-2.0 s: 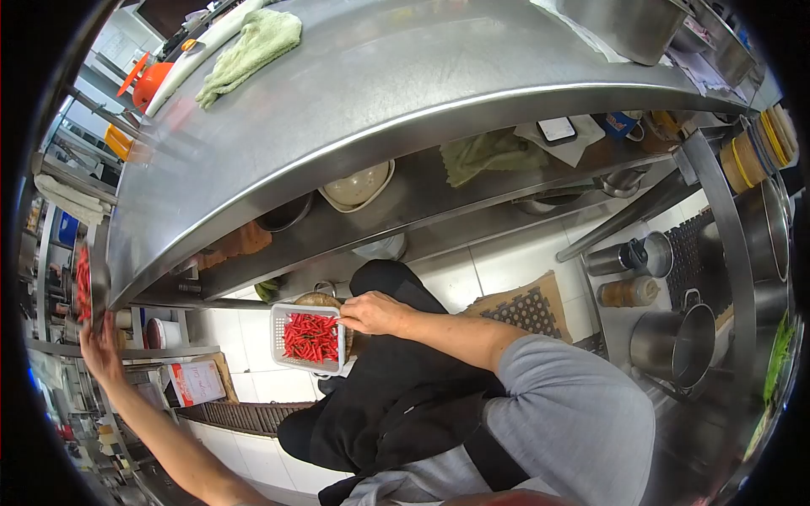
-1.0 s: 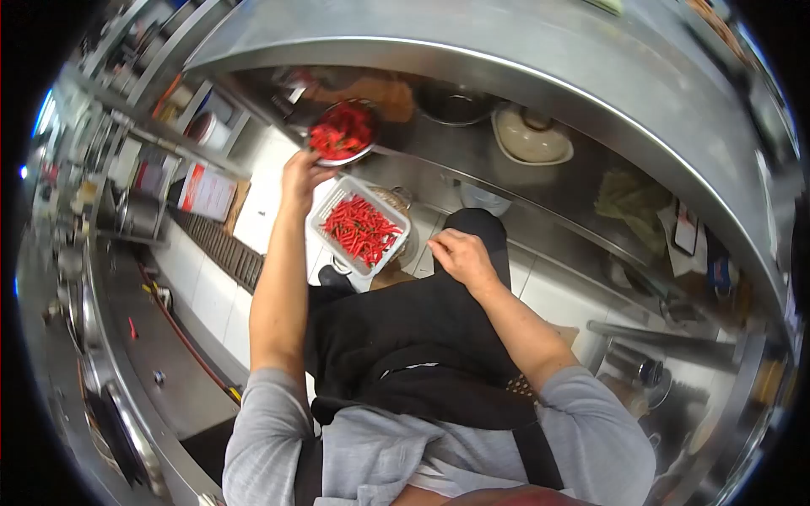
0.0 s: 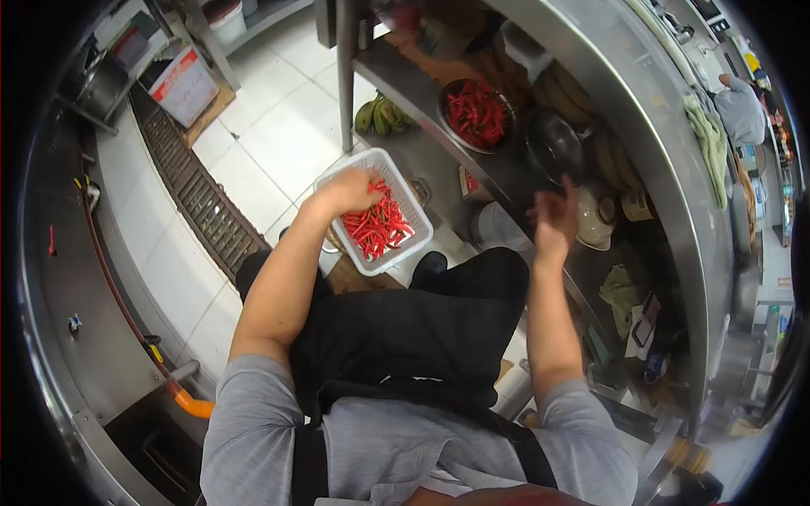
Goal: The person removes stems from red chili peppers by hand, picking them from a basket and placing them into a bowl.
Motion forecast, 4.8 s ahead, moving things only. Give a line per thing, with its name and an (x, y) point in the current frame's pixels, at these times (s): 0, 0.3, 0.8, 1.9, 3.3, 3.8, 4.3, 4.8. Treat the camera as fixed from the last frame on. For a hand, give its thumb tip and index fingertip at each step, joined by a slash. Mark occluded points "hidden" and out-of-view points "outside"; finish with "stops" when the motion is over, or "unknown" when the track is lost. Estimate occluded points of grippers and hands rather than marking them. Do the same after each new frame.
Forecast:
red chili pepper: hidden hidden hidden hidden hidden (492, 132) (454, 156) (400, 193)
left hand: (377, 198)/(369, 185) (343, 155)/(337, 145) (345, 189)/(339, 174) (387, 171)/(397, 161) (378, 195)/(380, 182) (372, 185)/(376, 173) (400, 180)/(402, 173) (395, 176)/(399, 181)
right hand: (540, 192)/(558, 175) (538, 177)/(542, 172) (504, 153)/(504, 147) (408, 178)/(403, 178) (553, 149)/(555, 138) (491, 130)/(501, 132) (459, 167)/(456, 165) (402, 207)/(396, 208)

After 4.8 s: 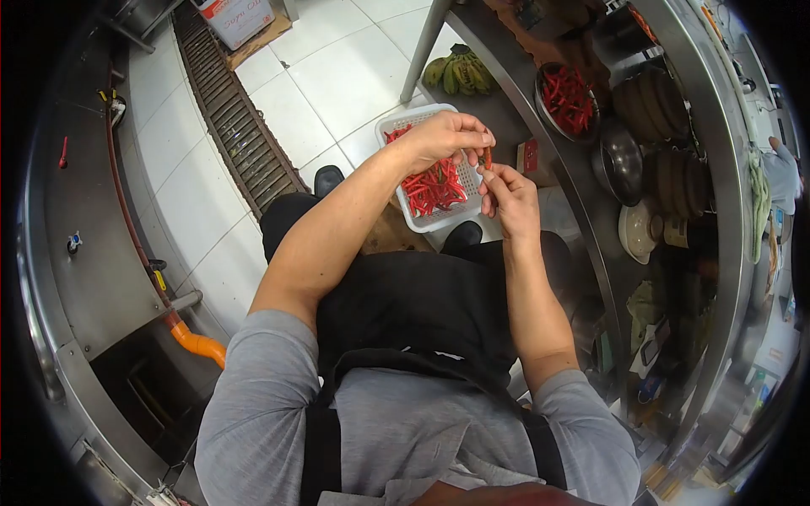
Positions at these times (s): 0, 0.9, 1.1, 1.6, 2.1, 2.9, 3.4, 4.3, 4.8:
left hand: (489, 136)/(489, 143) (447, 149)/(436, 140) (442, 143)/(435, 129) (426, 118)/(426, 110) (430, 119)/(428, 109) (435, 122)/(435, 111) (433, 120)/(435, 108) (437, 122)/(437, 108) (432, 130)/(433, 119)
right hand: (487, 169)/(478, 169) (494, 182)/(494, 171) (470, 206)/(464, 202) (418, 211)/(420, 209) (430, 206)/(431, 201) (635, 163)/(637, 156) (624, 158)/(624, 144) (557, 121)/(564, 113) (600, 175)/(603, 161)

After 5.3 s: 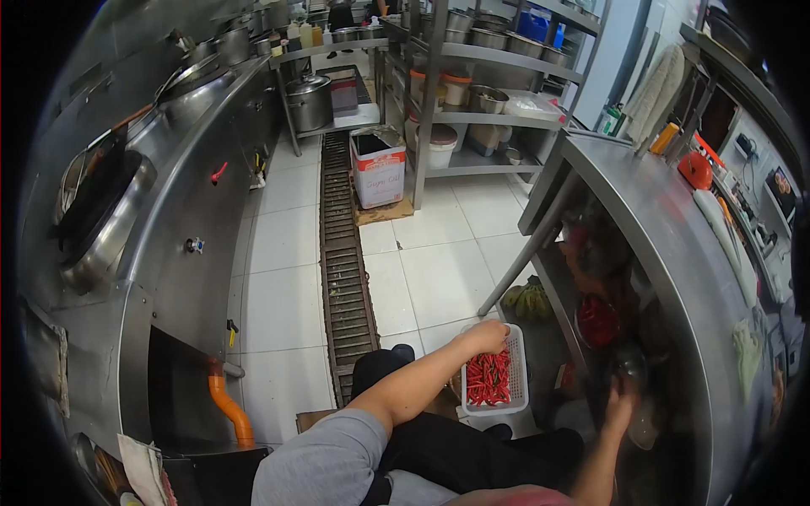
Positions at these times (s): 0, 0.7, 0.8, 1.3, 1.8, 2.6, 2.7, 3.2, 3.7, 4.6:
red chili pepper: hidden hidden hidden (608, 324) (619, 330) (527, 381) (522, 387) (509, 390) (504, 392) (487, 407)
left hand: (501, 343)/(505, 333) (498, 339)/(502, 327) (498, 339)/(501, 327) (498, 339)/(501, 326) (496, 338)/(500, 329) (519, 385)/(525, 375) (515, 389)/(516, 382) (506, 390)/(503, 384) (506, 385)/(503, 381) (497, 394)/(493, 397)
right hand: (616, 376)/(622, 369) (605, 333)/(615, 327) (604, 332)/(612, 326) (605, 319)/(610, 321) (627, 315)/(627, 312) (533, 373)/(534, 369) (527, 378)/(530, 374) (512, 387)/(515, 383) (507, 392)/(503, 394) (493, 414)/(494, 408)

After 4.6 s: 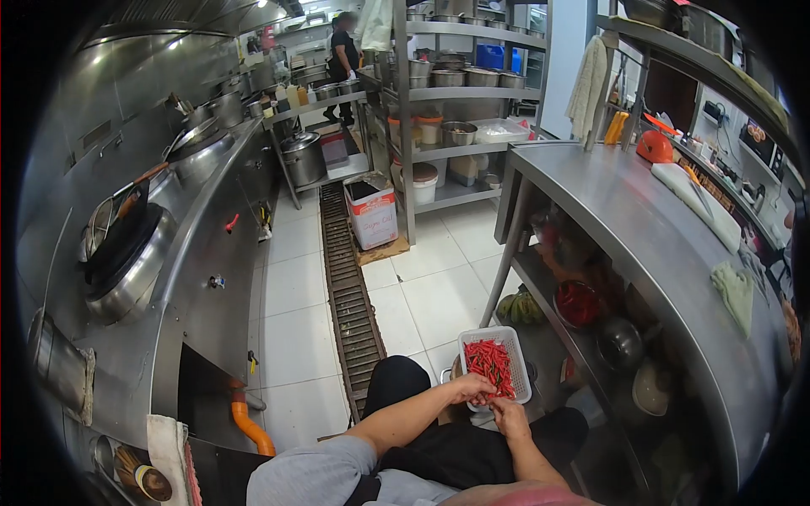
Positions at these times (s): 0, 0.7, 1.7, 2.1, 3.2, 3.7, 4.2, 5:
red chili pepper: hidden hidden hidden hidden hidden (603, 303) (527, 358) (512, 405)
left hand: (496, 385)/(493, 389) (503, 380)/(501, 381) (502, 376)/(501, 382) (509, 377)/(508, 379) (503, 376)/(503, 377) (503, 374)/(502, 375) (511, 368)/(516, 368) (516, 399)/(513, 401)
right hand: (492, 401)/(493, 397) (505, 410)/(506, 406) (580, 375)/(579, 374) (624, 327)/(628, 319) (600, 312)/(604, 307) (607, 295)/(611, 297) (535, 360)/(533, 365) (516, 404)/(513, 408)

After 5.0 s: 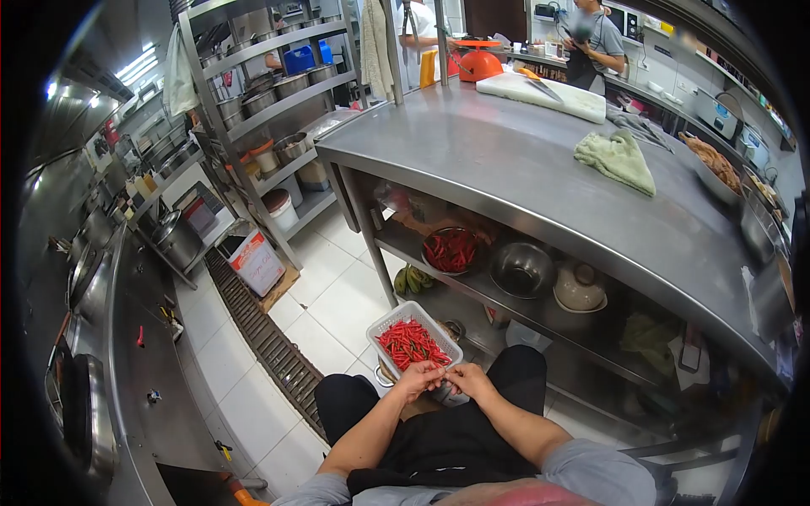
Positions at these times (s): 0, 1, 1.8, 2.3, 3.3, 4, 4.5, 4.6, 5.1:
left hand: (442, 366)/(442, 369) (435, 363)/(438, 365) (433, 362)/(433, 366) (426, 355)/(427, 359) (430, 361)/(430, 364) (429, 361)/(429, 365) (427, 355)/(430, 364) (425, 350)/(430, 361) (459, 314)/(453, 327)
right hand: (445, 371)/(445, 375) (446, 373)/(442, 375) (439, 384)/(435, 379) (445, 372)/(444, 370) (500, 349)/(500, 345) (497, 351)/(497, 348) (499, 351)/(499, 347) (501, 349)/(500, 346) (609, 210)/(603, 197)

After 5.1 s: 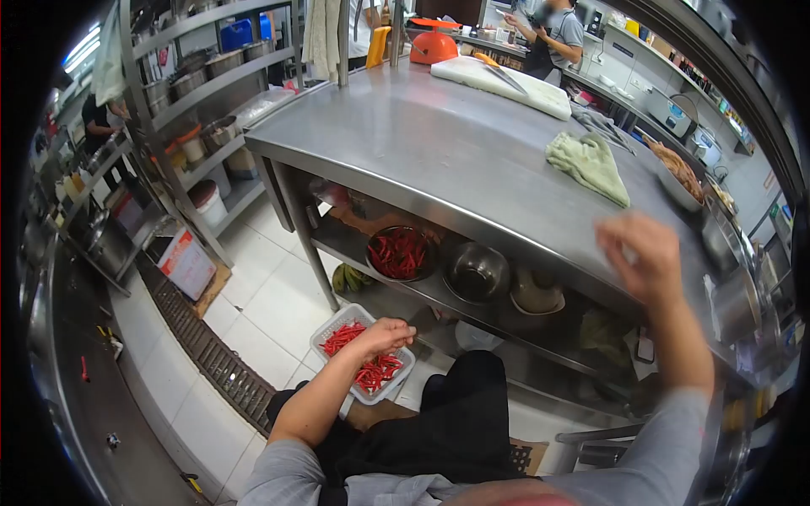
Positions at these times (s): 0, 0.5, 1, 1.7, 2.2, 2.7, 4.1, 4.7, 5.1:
knife with orange handle: (499, 72) (499, 72) (487, 72) (482, 66) stops
red chili pepper: hidden hidden hidden hidden hidden hidden (376, 247) (374, 332) (377, 343)
left hand: (414, 326)/(408, 339) (409, 328)/(403, 335) (404, 318)/(399, 324) (405, 338)/(398, 338) (373, 351)/(366, 358) (350, 361)/(348, 367) (350, 307)/(349, 313) (368, 320)/(369, 326) (372, 334)/(372, 337)
right hand: (605, 239)/(603, 227) (515, 96)/(525, 86) (474, 81)/(476, 72) (509, 282)/(488, 267) (456, 375)/(452, 361) (432, 349)/(433, 342) (373, 237)/(376, 234) (380, 325)/(380, 326) (383, 346)/(381, 347)

